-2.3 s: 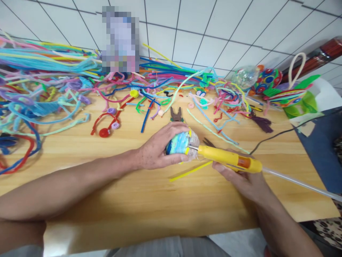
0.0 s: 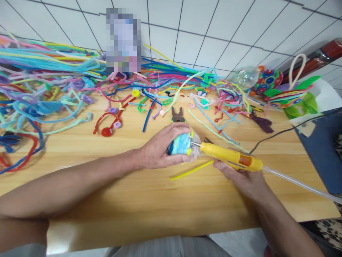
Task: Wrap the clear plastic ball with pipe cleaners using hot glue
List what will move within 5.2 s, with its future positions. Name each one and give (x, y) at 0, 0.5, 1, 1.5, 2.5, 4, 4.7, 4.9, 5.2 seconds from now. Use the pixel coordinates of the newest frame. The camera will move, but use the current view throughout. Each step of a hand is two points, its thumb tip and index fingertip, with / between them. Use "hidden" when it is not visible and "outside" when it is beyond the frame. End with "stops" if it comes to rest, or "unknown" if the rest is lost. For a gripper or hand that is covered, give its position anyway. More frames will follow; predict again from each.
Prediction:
yellow hot glue gun: (232, 158) (232, 158) (231, 159) (231, 157) (230, 159) hidden (233, 167) stops

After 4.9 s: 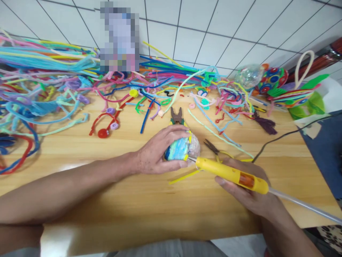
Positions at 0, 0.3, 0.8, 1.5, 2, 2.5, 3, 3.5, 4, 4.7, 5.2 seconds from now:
plastic ball wrapped in blue and yellow pipe cleaners: (182, 149) (182, 149) (182, 148) (182, 148) (182, 148) (181, 149) (180, 143) (175, 136) (175, 136) (181, 148) (179, 146)
yellow hot glue gun: (233, 175) (235, 173) (234, 173) (241, 157) (319, 145) (298, 155) stops
left hand: (185, 168)/(193, 137) (185, 168)/(193, 137) (185, 167)/(193, 136) (185, 165)/(193, 137) (184, 156)/(189, 134) (186, 156)/(188, 135) (184, 147)/(185, 128) (177, 111)/(181, 121) (176, 120)/(179, 117) (186, 158)/(189, 139) (184, 156)/(187, 138)
right hand: (214, 174)/(227, 182) (215, 171)/(226, 180) (215, 172)/(227, 181) (222, 162)/(224, 168) (303, 146)/(298, 152) (281, 168)/(292, 162) (181, 162)/(189, 128) (173, 154)/(186, 114) (170, 154)/(187, 123) (211, 144)/(217, 135) (215, 154)/(221, 149)

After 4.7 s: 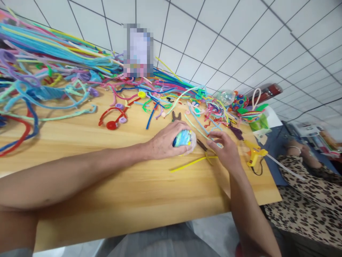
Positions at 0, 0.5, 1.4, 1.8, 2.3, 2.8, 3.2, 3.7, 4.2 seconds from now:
yellow-handled needle-nose pliers: (205, 148) (205, 149) (215, 142) (203, 150) (201, 150) (200, 151) stops
right hand: (204, 140)/(207, 134) (204, 151)/(208, 148) (217, 149)/(215, 147) (203, 150)/(201, 149) (202, 151)/(200, 148) (202, 152)/(197, 148) (202, 153)/(196, 150) stops

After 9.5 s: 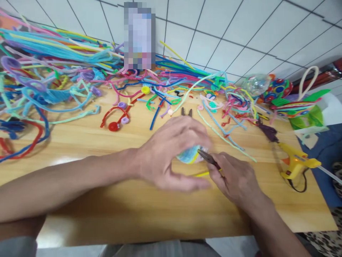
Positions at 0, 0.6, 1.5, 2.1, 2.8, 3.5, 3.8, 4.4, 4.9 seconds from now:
plastic ball wrapped in blue and yellow pipe cleaners: (191, 150) (194, 145) (193, 146) (193, 146) (193, 146) (193, 147) (191, 144) (191, 142) (199, 146)
yellow-handled needle-nose pliers: (212, 160) (212, 161) (212, 161) (211, 162) (244, 134) (248, 140) stops
right hand: (211, 163)/(209, 159) (210, 163)/(208, 161) (211, 164)/(207, 161) (211, 164)/(207, 162) (242, 139)/(242, 140) (220, 145)/(223, 128) (187, 164)/(210, 126) (187, 156)/(204, 128) (204, 147)/(211, 125)

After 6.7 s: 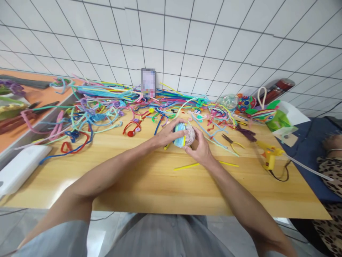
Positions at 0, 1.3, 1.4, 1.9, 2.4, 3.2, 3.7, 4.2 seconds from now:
left hand: (187, 132)/(188, 125) (183, 145)/(185, 132) (183, 145)/(185, 133) (184, 145)/(185, 128) (185, 147)/(187, 131) stops
right hand: (184, 146)/(191, 126) (183, 153)/(187, 128) (183, 153)/(185, 128) (181, 152)/(184, 129) (183, 150)/(185, 130) (183, 150)/(187, 130) stops

